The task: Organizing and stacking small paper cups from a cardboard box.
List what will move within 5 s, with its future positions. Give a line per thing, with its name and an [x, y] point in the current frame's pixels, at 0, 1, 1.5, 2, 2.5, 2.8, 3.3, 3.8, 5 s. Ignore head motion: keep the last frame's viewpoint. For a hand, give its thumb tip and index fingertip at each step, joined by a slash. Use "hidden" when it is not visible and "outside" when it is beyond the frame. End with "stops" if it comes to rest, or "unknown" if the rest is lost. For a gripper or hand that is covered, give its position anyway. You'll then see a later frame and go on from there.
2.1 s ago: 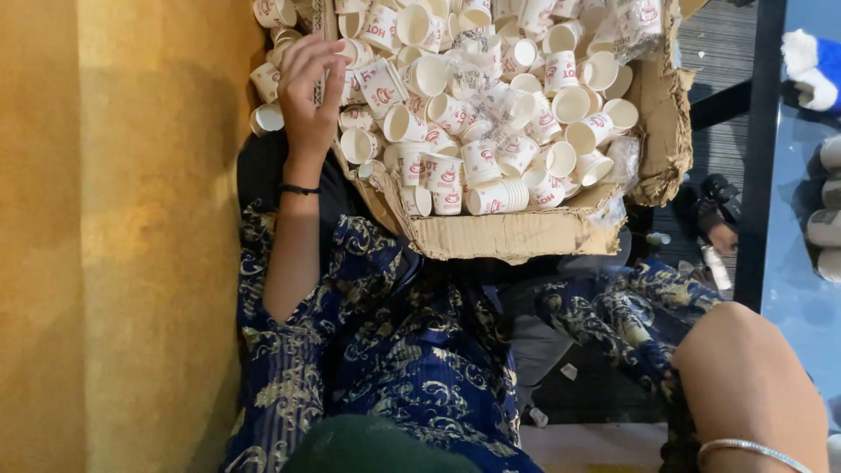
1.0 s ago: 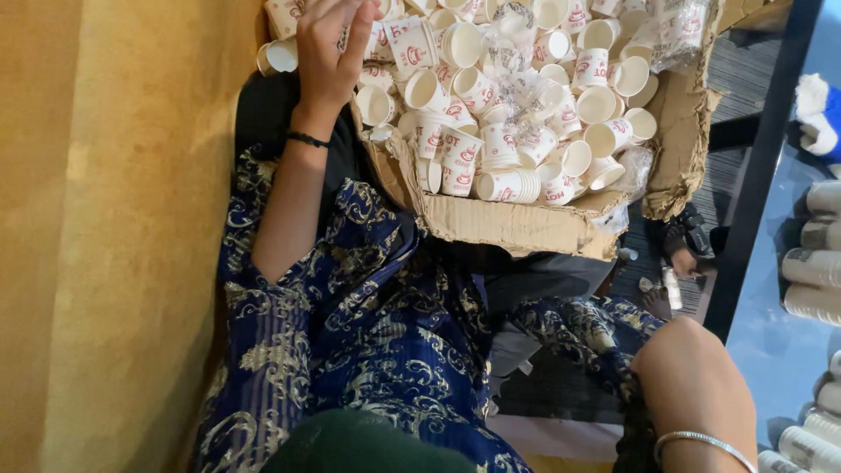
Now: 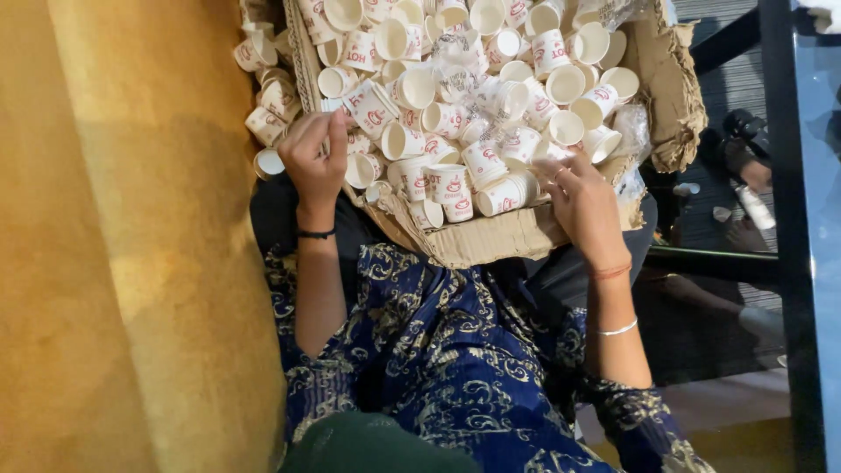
tall stack of paper cups: [506, 194] [607, 231] [585, 232] [586, 238] [606, 246] [567, 230] [561, 225] [561, 223] [545, 211]
white paper cup with red print: [452, 189] [533, 203] [522, 199] stops
left hand: [339, 110]/[344, 120] [537, 222]/[564, 181] [525, 215]/[558, 183] [516, 210]/[553, 181] [519, 215]/[552, 184] [515, 215]/[552, 185] [511, 217]/[554, 187] [515, 218]/[553, 184] [510, 216]/[550, 181]
right hand: [551, 187]/[535, 164] [636, 228]/[643, 214] [606, 234]/[617, 217] [606, 251]/[623, 226] [621, 237]/[637, 226] [622, 243]/[622, 224] [616, 241]/[610, 222] [627, 235]/[628, 227] [649, 226]/[640, 214]

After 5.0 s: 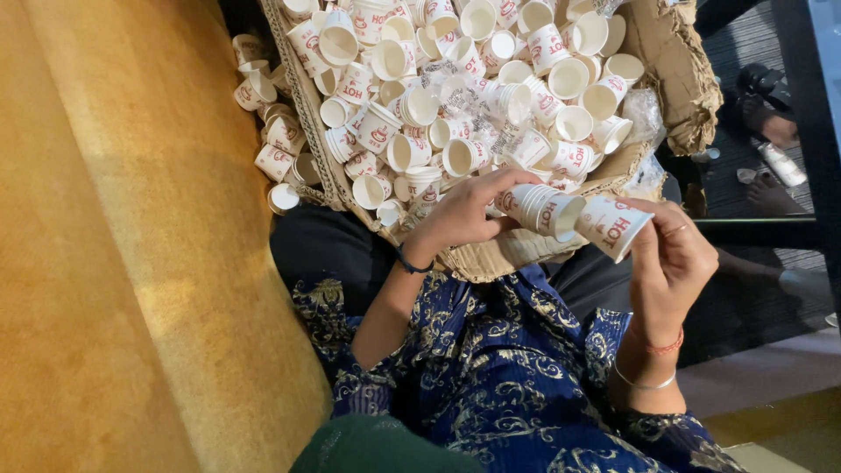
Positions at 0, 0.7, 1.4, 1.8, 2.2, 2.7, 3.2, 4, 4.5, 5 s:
tall stack of paper cups: [539, 209] [524, 183] [515, 182] [514, 192] [512, 193] [511, 196] [508, 193] [512, 193] [512, 200] [510, 190]
white paper cup with red print: [573, 124] [573, 124] [573, 124] [573, 124] [578, 140] hidden hidden hidden hidden hidden
white paper cup with red print: hidden hidden hidden [566, 180] [566, 180] [571, 175] [571, 170] [539, 186] hidden hidden
white paper cup with red print: [611, 134] [611, 134] [611, 134] [611, 134] [611, 134] [611, 134] [611, 134] [611, 134] [597, 135] [580, 178]
left hand: [502, 220]/[536, 182] [525, 223]/[526, 176] [524, 218]/[527, 140] [530, 225]/[536, 157] [533, 227]/[534, 163] [535, 224]/[539, 168] [529, 211]/[528, 168] [526, 220]/[530, 153] [529, 229]/[538, 172] [527, 216]/[531, 162]
right hand: [638, 215]/[627, 205] [545, 167]/[550, 124] [555, 200]/[545, 185] [568, 175]/[555, 152] [586, 174]/[587, 155] [575, 171]/[581, 150] [598, 187]/[582, 171] [557, 204]/[561, 175] [583, 144]/[620, 99] [605, 182]/[615, 143]

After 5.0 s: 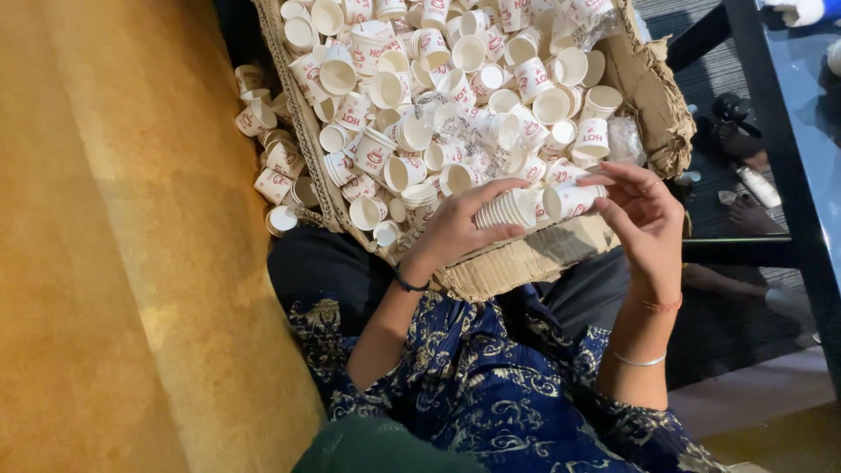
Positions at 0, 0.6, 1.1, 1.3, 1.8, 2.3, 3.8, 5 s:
tall stack of paper cups: [506, 209] [507, 214] [504, 214] [499, 213] [493, 201] [431, 188] [476, 190] [517, 221]
white paper cup with red print: [573, 200] [535, 209] [529, 209] [559, 188] [504, 195] hidden hidden hidden
short stack of paper cups: hidden hidden hidden hidden hidden hidden [517, 209] [585, 232]
left hand: [523, 235]/[526, 183] [525, 243]/[530, 183] [517, 238]/[521, 184] [515, 236]/[516, 183] [512, 233]/[499, 172] [445, 194]/[415, 151] [501, 207]/[476, 151] [520, 252]/[542, 189]
right hand: [597, 202]/[605, 165] [556, 230]/[580, 175] [548, 230]/[554, 202] [580, 213]/[594, 194] [556, 190]/[565, 166] [462, 252]/[468, 230] [498, 215]/[499, 204] [612, 224]/[612, 208]

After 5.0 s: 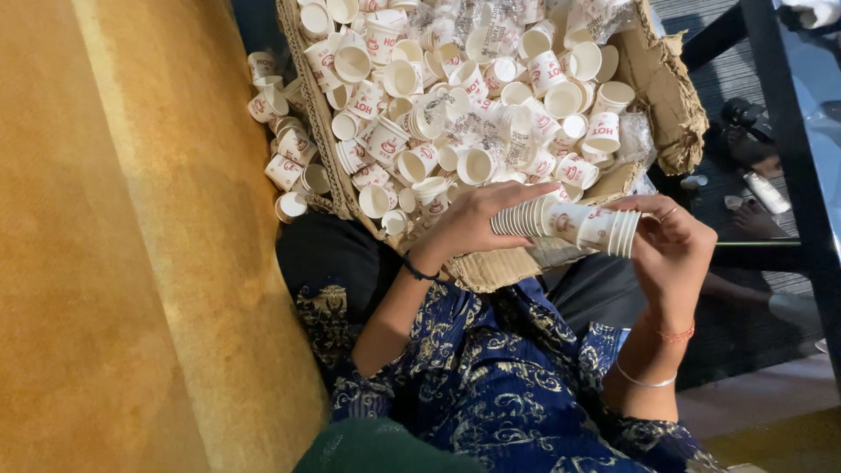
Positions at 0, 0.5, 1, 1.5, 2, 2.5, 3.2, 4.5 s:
tall stack of paper cups: [526, 217] [524, 216] [528, 217] [532, 216] [535, 216] [529, 188] [518, 175] [527, 249]
short stack of paper cups: [594, 229] [602, 226] [607, 225] [623, 220] [627, 215] [558, 180] hidden hidden
white paper cup with red print: hidden hidden hidden hidden hidden [603, 132] [626, 153] hidden
left hand: [528, 248]/[552, 185] [525, 243]/[550, 193] [527, 243]/[547, 193] [529, 245]/[547, 190] [528, 243]/[545, 189] [530, 223]/[526, 158] [522, 200]/[515, 145] [523, 259]/[545, 217]
right hand: [621, 221]/[622, 205] [622, 219]/[630, 203] [632, 215]/[637, 204] [639, 213]/[647, 204] [651, 212]/[644, 183] [602, 191]/[598, 168] [640, 178]/[646, 158] [552, 254]/[535, 218]

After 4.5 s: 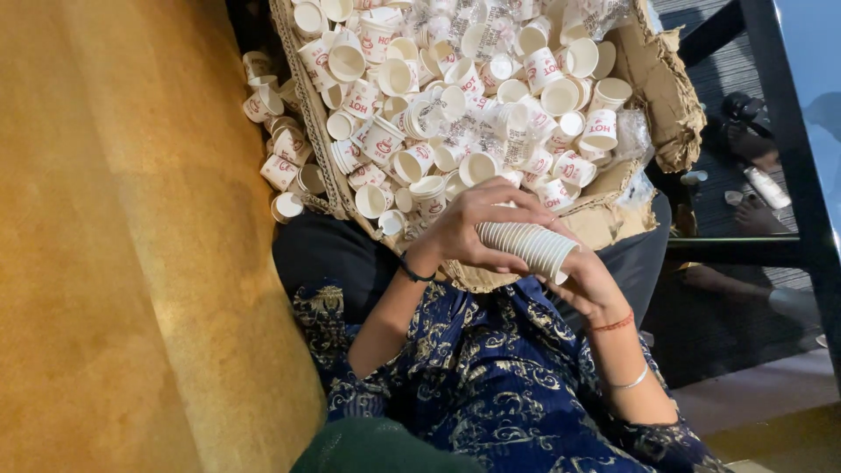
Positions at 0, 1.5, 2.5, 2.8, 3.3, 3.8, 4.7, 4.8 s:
tall stack of paper cups: [526, 246] [581, 211] [578, 190] [574, 185] [586, 158] [557, 157] [554, 134] [549, 130]
clear plastic sleeve: [510, 134] [559, 116] [558, 122] [562, 128] [583, 113] [544, 130] [554, 138] [549, 136]
left hand: [521, 256]/[543, 214] [545, 158]/[552, 140] [569, 180]/[559, 176] [578, 199]/[567, 194] [580, 199]/[574, 188] [580, 227]/[572, 220] [563, 175]/[557, 133] [547, 170]/[546, 131]
right hand: [550, 250]/[534, 216] [599, 232]/[600, 169] [586, 212]/[596, 195] [582, 208]/[619, 190] [583, 192]/[604, 172] [562, 190]/[595, 154] [594, 185]/[603, 178] [579, 196]/[582, 187]

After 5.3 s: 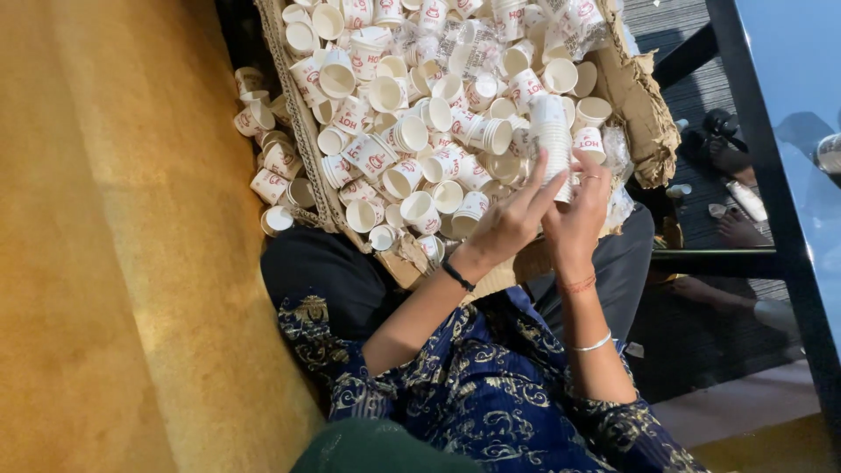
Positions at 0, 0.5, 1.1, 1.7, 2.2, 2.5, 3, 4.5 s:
tall stack of paper cups: [552, 145] [555, 153] [661, 178] outside outside outside hidden hidden
clear plastic sleeve: [552, 142] [555, 147] [673, 174] outside outside outside hidden hidden
left hand: [538, 196]/[557, 164] [551, 206]/[566, 180] [563, 224]/[543, 149] [539, 208]/[554, 162] [538, 209]/[549, 163] [541, 201]/[553, 162] [357, 101]/[331, 87] [513, 200]/[523, 146]
right hand: [548, 184]/[571, 153] [569, 219]/[578, 188] [614, 218]/[670, 180] [786, 200]/outside [809, 146]/outside [798, 160]/outside [655, 183]/[697, 157] [579, 196]/[592, 183]

